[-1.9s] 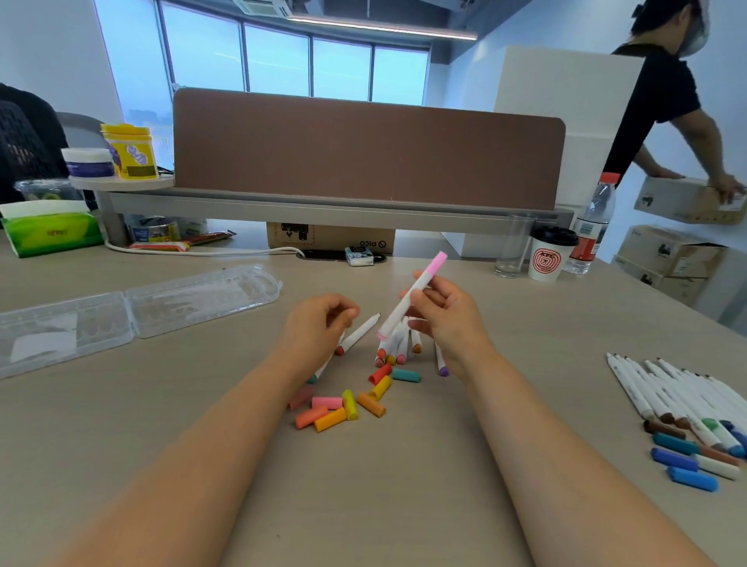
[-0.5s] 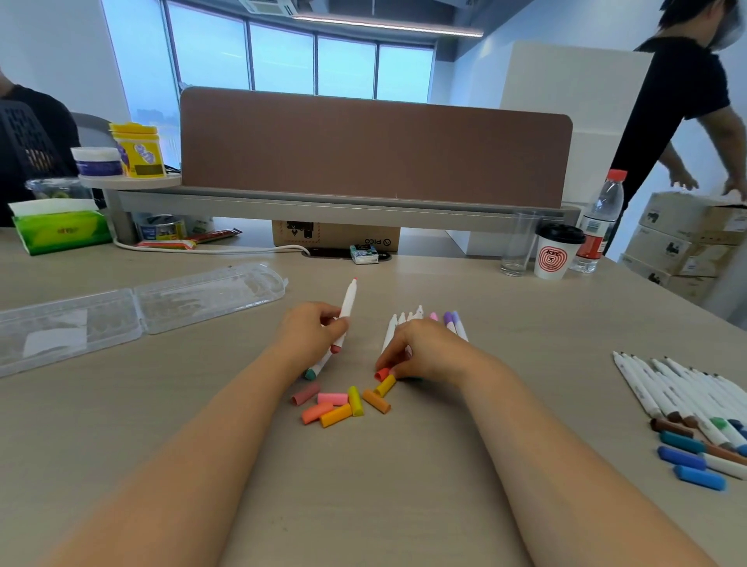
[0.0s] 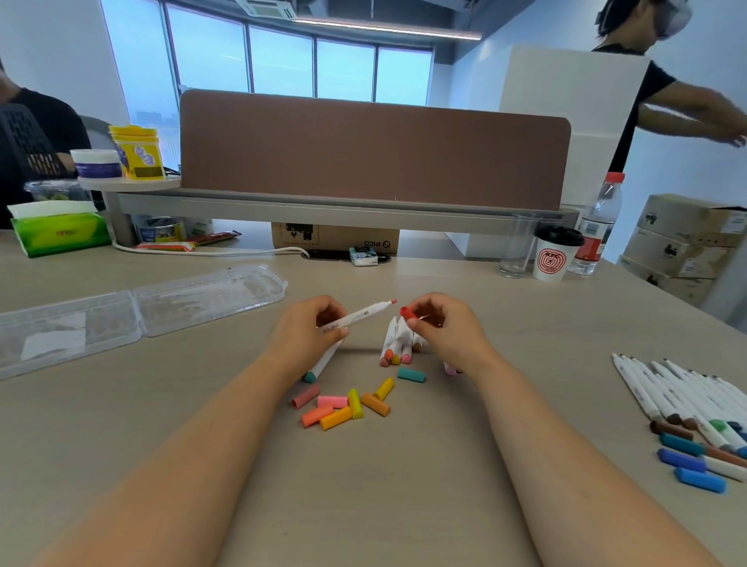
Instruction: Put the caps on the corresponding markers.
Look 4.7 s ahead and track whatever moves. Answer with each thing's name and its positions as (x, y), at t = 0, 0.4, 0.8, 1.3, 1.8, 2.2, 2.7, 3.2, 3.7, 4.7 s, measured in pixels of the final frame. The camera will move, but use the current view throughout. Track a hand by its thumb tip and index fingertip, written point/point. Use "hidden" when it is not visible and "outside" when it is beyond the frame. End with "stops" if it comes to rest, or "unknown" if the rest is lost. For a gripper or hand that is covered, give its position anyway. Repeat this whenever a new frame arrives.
white marker with red tip: (357, 316) (356, 318) (367, 315) (388, 316) (436, 314) (435, 339) (437, 361) stops
red marker cap: (409, 314) (410, 312) (405, 308) (419, 301) (436, 271) (431, 312) hidden hidden hidden hidden
white marker with teal tip: (323, 360) (323, 360) (323, 360) (323, 360) (323, 360) (323, 360) (344, 358) (358, 329) (362, 313) (374, 322)
teal marker cap: (411, 375) (411, 375) (411, 375) (411, 375) (411, 375) (411, 375) (411, 375) (412, 339) (414, 303) (413, 314)
left hand: (349, 329)/(349, 320) (345, 327)/(346, 321) (355, 326)/(355, 310) (367, 325)/(372, 316) (333, 321)/(341, 313) (311, 339)/(307, 341) (360, 348)/(342, 349) (352, 338)/(341, 335) (344, 315)/(344, 312) (356, 324)/(362, 318)
right hand: (406, 317)/(402, 309) (407, 313)/(399, 303) (402, 307)/(396, 301) (406, 296)/(404, 300) (435, 292)/(430, 285) (429, 324)/(422, 325) (410, 341)/(417, 349) (402, 334)/(403, 341) (413, 308)/(407, 297) (399, 317)/(393, 305)

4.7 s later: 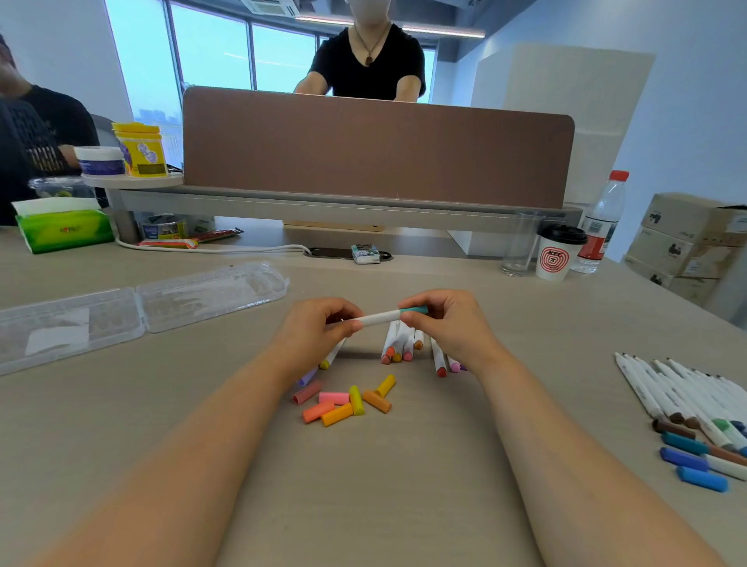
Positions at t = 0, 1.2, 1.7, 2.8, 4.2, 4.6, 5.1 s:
white marker with teal tip: (376, 318) (438, 350) hidden (437, 361) stops
teal marker cap: (414, 311) (433, 312) hidden (439, 326) stops
white marker with lime-yellow tip: (333, 354) (342, 335) (352, 336) (337, 299) (351, 312) (380, 307) (420, 325)
lime-yellow marker cap: (356, 400) (356, 400) (356, 400) (362, 356) (390, 310) (422, 289) (437, 275)
left hand: (358, 321)/(363, 315) (345, 339)/(334, 333) (343, 343)/(327, 348) (336, 313)/(334, 305) (337, 310)/(341, 303) (360, 316)/(365, 313) (355, 327)/(365, 321)
right hand: (401, 314)/(394, 303) (429, 314)/(422, 298) (433, 331)/(428, 319) (361, 356)/(357, 346) (394, 302)/(390, 301) (405, 290)/(403, 289) (431, 276)/(427, 277)

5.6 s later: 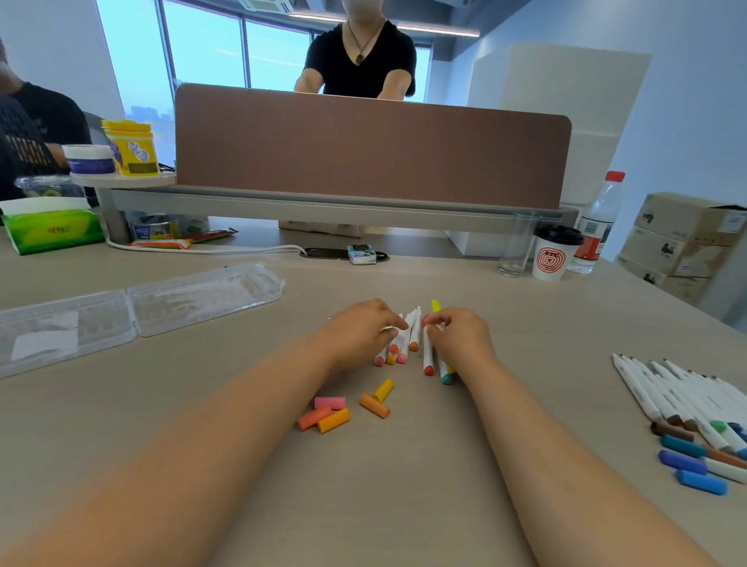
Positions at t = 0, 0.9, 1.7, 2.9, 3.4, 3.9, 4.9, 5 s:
white marker with lime-yellow tip: (441, 354) hidden (431, 365) stops
lime-yellow marker cap: (437, 306) hidden (435, 329) stops
white marker with coral tip: hidden (342, 325) (278, 348) (308, 331) (319, 340) (329, 342) (433, 342) (432, 343)
coral marker cap: (314, 417) (314, 417) (314, 417) (363, 333) (356, 335) (353, 337) (424, 299) (420, 301)
white marker with golden yellow tip: hidden (379, 355) (379, 355) (379, 355) (379, 355) (379, 355) (385, 344) (388, 342)
left hand: (395, 324)/(408, 320) (337, 337)/(340, 340) (309, 348)/(294, 369) (308, 326)/(290, 353) (314, 337)/(306, 350) (317, 340)/(313, 347) (392, 333)/(381, 332) (391, 340)/(375, 337)
right hand: (436, 320)/(425, 319) (393, 324)/(381, 319) (323, 388)/(315, 391) (363, 338)/(359, 327) (356, 337)/(350, 326) (352, 335)/(348, 327) (429, 313)/(417, 306) (427, 319)/(417, 302)

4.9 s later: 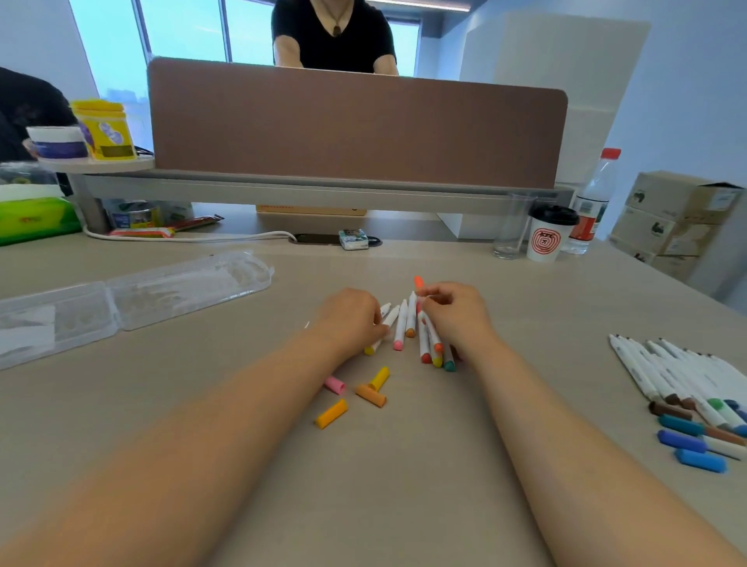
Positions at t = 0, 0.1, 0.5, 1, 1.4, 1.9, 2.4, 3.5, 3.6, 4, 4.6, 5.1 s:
white marker with coral tip: (430, 327) (429, 329) hidden hidden hidden (425, 345) stops
coral marker cap: (419, 284) (415, 285) (417, 292) (420, 300) (422, 306) stops
white marker with golden yellow tip: (381, 331) (383, 328) (359, 340) (339, 319) (335, 318) (330, 320) (326, 322) (331, 313) (333, 308) (377, 300) (444, 316) (438, 319)
golden yellow marker cap: (379, 378) (379, 378) (379, 378) (379, 378) (376, 372) (390, 310) (392, 307) (388, 314) (392, 302) (415, 262) (440, 278) (438, 281)
white marker with pink tip: (400, 325) (400, 325) (400, 325) (400, 325) (400, 325) (400, 325) (400, 325) (400, 325) (400, 325) (400, 325) (400, 325) (387, 341)
white marker with dusty rose tip: (365, 323) (365, 322) (368, 316) (349, 332) stops
left hand: (387, 320)/(375, 318) (386, 327)/(370, 324) (363, 339)/(347, 328) (339, 329)/(335, 332) (338, 330)/(336, 314) (319, 331)/(325, 316) (316, 328)/(323, 315) (322, 318)/(318, 307) (325, 315)/(320, 305) (358, 319)/(364, 307) (405, 309)/(414, 304) (418, 317)/(397, 318)
right hand: (424, 298)/(412, 291) (423, 304)/(412, 287) (413, 326)/(402, 316) (378, 356)/(368, 351) (378, 372)/(365, 365) (393, 311)/(379, 303) (395, 309)/(386, 300) (381, 318)/(372, 308) (381, 306)/(376, 298) (390, 282)/(379, 276) (450, 294)/(433, 287) (439, 296)/(427, 290)

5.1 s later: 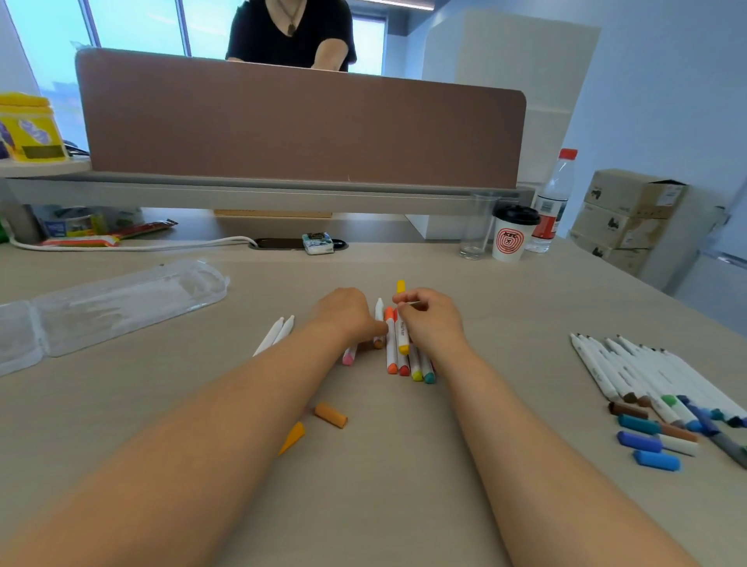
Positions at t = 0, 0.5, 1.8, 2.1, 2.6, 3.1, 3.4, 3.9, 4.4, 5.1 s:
white marker with golden yellow tip: (402, 329) (362, 364) (314, 425) stops
golden yellow marker cap: (402, 288) (363, 306) hidden (346, 331) (346, 331) (346, 331) (346, 331) hidden hidden hidden
white marker with ochre tip: (379, 323) (330, 327) (259, 332) (268, 341) (280, 337) (301, 334) (306, 321) (330, 330) (345, 373) hidden
ochre marker cap: (330, 415) (330, 415) (346, 325) (346, 314) (335, 316) (343, 310) (354, 288) (337, 279) (334, 314) hidden
white marker with pink tip: (350, 353) (291, 362) (288, 361) (288, 361) (288, 361) (288, 361) (288, 361) (288, 361) (288, 361) (276, 363)
left hand: (382, 325)/(361, 328) (317, 339)/(299, 343) (242, 352)/(249, 335) (248, 359)/(260, 342) (263, 354)/(259, 341) (273, 355)/(273, 354) (281, 337)/(280, 345) (244, 326)/(255, 327) (264, 347)/(292, 339) (266, 376)/(259, 355)
right hand: (403, 303)/(390, 297) (363, 325)/(353, 320) (348, 327)/(349, 312) (346, 320)/(348, 298) (334, 316)/(331, 306) (340, 305)/(335, 304) (337, 293)/(340, 282) (330, 306)/(335, 280) (327, 341)/(325, 332) (288, 364)/(299, 364)

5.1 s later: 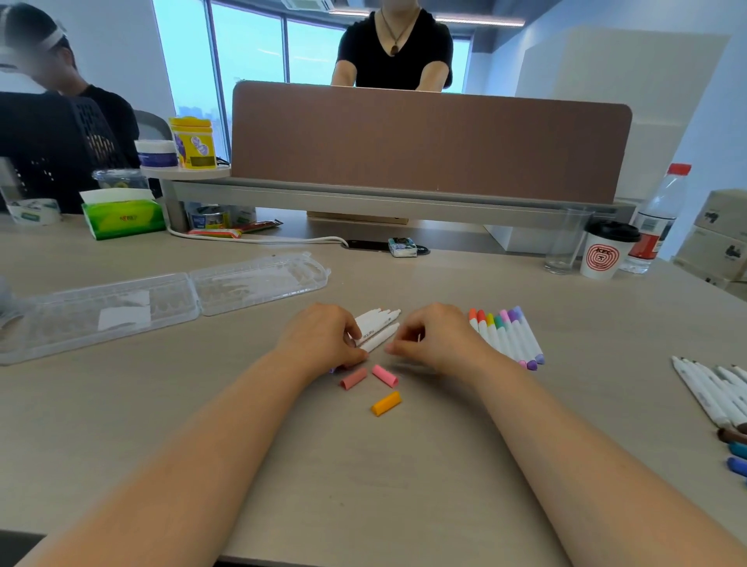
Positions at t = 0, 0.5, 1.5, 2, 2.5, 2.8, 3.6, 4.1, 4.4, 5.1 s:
white marker with pink tip: (378, 339) (369, 324) (369, 317) (375, 315) (401, 296) (409, 307) (427, 356) stops
pink marker cap: (384, 375) (404, 346) (420, 309) (419, 307) (434, 264) (433, 262) (415, 320) stops
white marker with orange tip: hidden hidden hidden hidden hidden hidden (340, 334) (327, 330) (346, 308) (359, 316)
orange marker cap: (386, 403) (386, 403) (386, 403) (386, 403) (386, 403) (386, 403) (386, 403) (383, 406) (388, 369) (419, 305)
left hand: (365, 351)/(359, 334) (347, 333)/(353, 330) (348, 320)/(356, 316) (359, 319)/(363, 311) (388, 321)/(381, 318) (334, 302)/(353, 295) (333, 340)/(329, 331) (327, 337)/(323, 342) (337, 324)/(337, 318) (349, 330)/(345, 319)
right hand: (386, 343)/(394, 345) (397, 347)/(405, 347) (424, 301)/(424, 298) (420, 301)/(417, 298) (400, 295)/(404, 282) (413, 292)/(418, 272) (409, 333)/(406, 329) (377, 405)/(376, 390) (377, 371)/(384, 367) (421, 302)/(417, 294)

